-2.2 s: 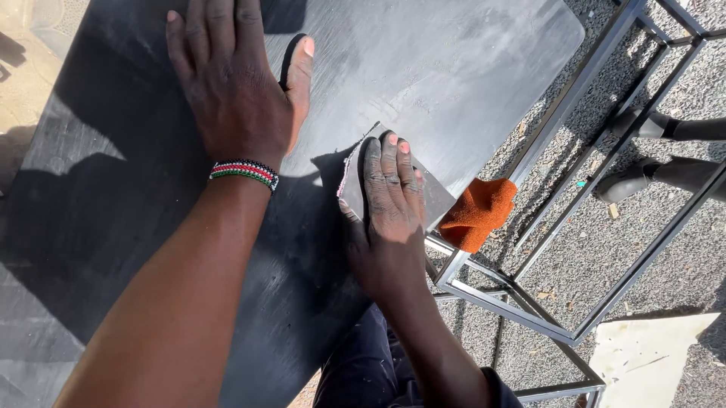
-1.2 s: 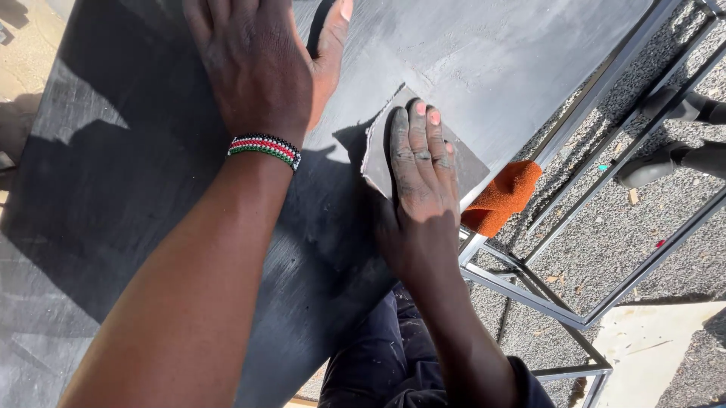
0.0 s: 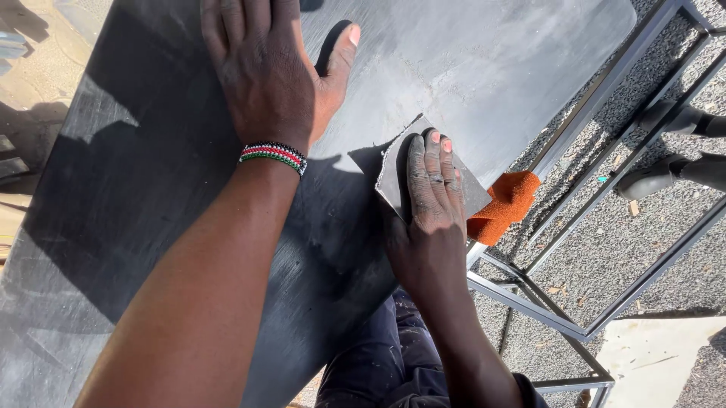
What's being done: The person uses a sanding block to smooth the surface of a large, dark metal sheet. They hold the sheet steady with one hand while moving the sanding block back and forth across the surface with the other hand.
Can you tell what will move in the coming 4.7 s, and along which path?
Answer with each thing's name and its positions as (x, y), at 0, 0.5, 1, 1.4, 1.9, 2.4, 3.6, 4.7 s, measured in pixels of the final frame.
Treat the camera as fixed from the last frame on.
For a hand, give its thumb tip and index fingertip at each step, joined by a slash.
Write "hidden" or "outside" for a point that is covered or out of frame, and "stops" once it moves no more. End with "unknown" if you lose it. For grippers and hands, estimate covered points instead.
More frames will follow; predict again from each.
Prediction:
gray sandpaper piece: (429, 176) (433, 134) (461, 80) (503, 96) (413, 154) (420, 172) (397, 109) (421, 150)
left hand: (353, 26)/outside (359, 19)/outside (346, 17)/outside (351, 21)/(291, 1) (349, 20)/(291, 2) (345, 20)/outside (342, 15)/outside (344, 16)/outside
right hand: (399, 205)/(412, 134) (397, 172)/(397, 95) (389, 107)/(467, 35) (437, 116)/(493, 56) (363, 179)/(395, 124) (392, 200)/(395, 137) (366, 140)/(397, 82) (392, 171)/(418, 119)

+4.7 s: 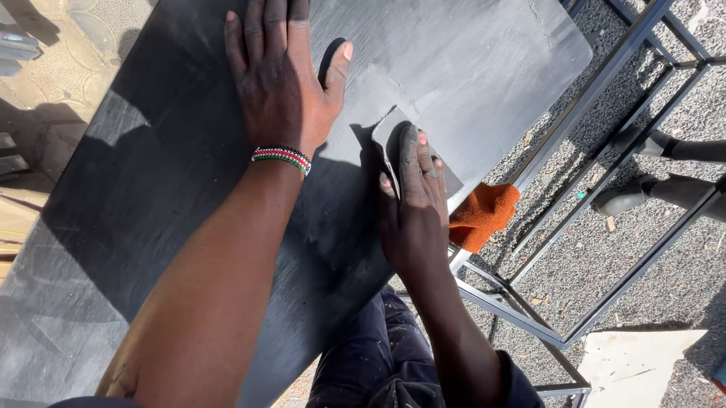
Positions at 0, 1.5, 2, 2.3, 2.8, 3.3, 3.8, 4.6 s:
gray sandpaper piece: (412, 163) (411, 202) (391, 133) (404, 167) (390, 151) (463, 111) (477, 73) (419, 60)
left hand: (347, 47)/outside (342, 50)/(305, 32) (338, 55)/(314, 58) (334, 50)/(305, 55) (339, 57)/(300, 8) (344, 51)/(300, 1) (346, 53)/(298, 3) (343, 50)/(295, 9)
right hand: (385, 182)/(409, 136) (391, 221)/(401, 156) (378, 173)/(387, 113) (383, 207)/(403, 136) (375, 186)/(362, 130) (412, 156)/(416, 102) (449, 102)/(467, 43) (410, 56)/(411, 33)

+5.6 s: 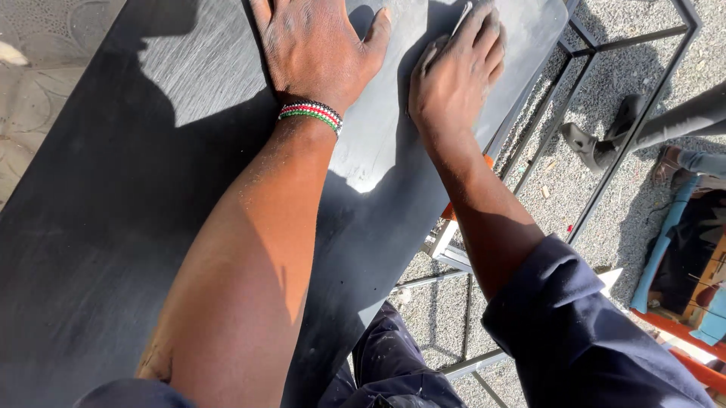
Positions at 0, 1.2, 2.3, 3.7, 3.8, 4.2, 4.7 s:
gray sandpaper piece: (463, 51) (473, 31) (450, 16) (451, 77) (463, 30) (444, 38) (411, 100)
left hand: (382, 13)/(343, 11) (325, 14)/outside (321, 14)/outside stops
right hand: (446, 45)/(477, 9) (445, 26)/outside (430, 9)/outside (445, 63)/(477, 4) (455, 28)/outside (436, 33)/outside (391, 101)/(393, 34)

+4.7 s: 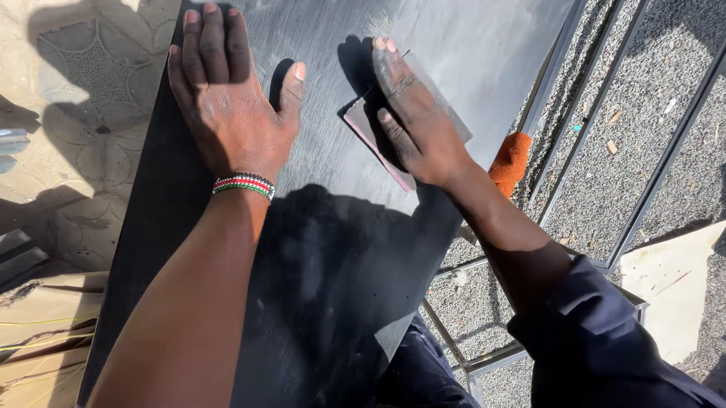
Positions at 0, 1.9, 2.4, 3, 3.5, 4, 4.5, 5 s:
gray sandpaper piece: (406, 120) hidden (315, 97) (311, 95) (309, 93) (312, 93) (319, 112) (333, 131)
left hand: (303, 61)/(232, 13) (296, 64)/(236, 20) (292, 64)/(236, 12) (280, 69)/(237, 17) (280, 68)/(235, 16) (279, 66)/(237, 16) (303, 70)/(239, 14) (320, 76)/(239, 14)

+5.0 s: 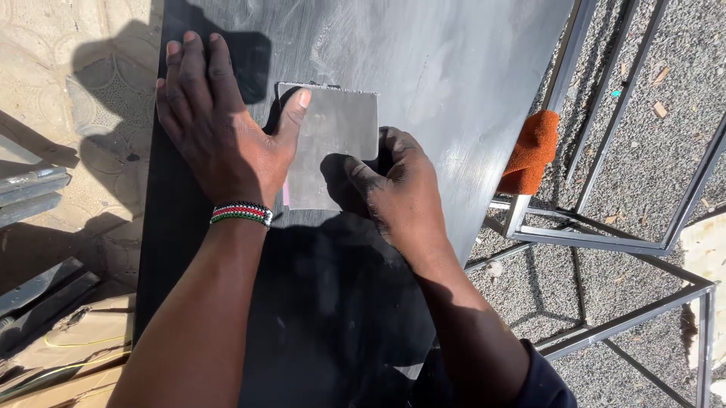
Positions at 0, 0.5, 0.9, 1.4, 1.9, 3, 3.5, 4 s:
gray sandpaper piece: (328, 145) (435, 169) (434, 181) (442, 66) (469, 68) (445, 22) (442, 41) (453, 47)
left hand: (309, 89)/(216, 39) (300, 86)/(216, 38) (297, 86)/(215, 38) (295, 87)/(214, 40) (293, 87)/(213, 40) (299, 84)/(217, 37) (304, 86)/(222, 40) (296, 86)/(219, 37)
right hand: (357, 157)/(374, 158) (404, 227)/(411, 164) (375, 196)/(383, 182) (374, 35)/outside (424, 24)/outside outside outside (394, 3)/outside

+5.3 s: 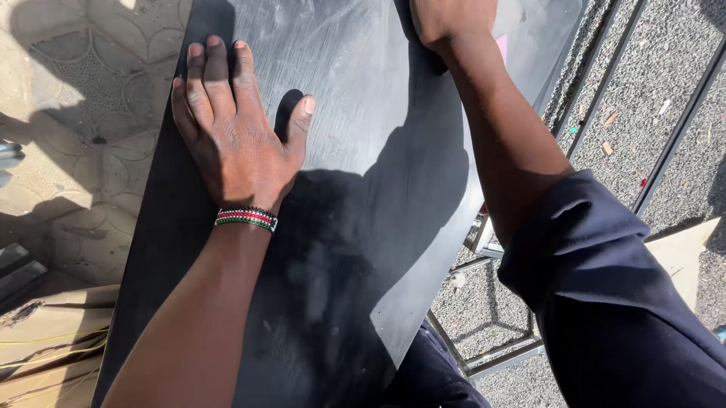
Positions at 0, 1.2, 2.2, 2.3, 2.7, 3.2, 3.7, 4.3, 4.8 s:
gray sandpaper piece: (471, 28) (390, 258) (381, 258) (381, 258) (381, 258) (381, 258) (380, 252) (431, 176) (401, 169)
left hand: (310, 94)/(238, 42) (303, 88)/(244, 46) (303, 88)/(244, 44) (300, 88)/(243, 44) (302, 87)/(245, 44) (300, 90)/(244, 45) (290, 89)/(239, 42) (281, 91)/(244, 39) (296, 95)/(246, 43)
right hand: (440, 11)/(436, 5) (327, 287)/(332, 220) (386, 231)/(393, 182) (386, 240)/(392, 192) (382, 253)/(390, 207) (428, 139)/(460, 92) (356, 293)/(357, 261) (405, 219)/(428, 189) (376, 184)/(370, 131)

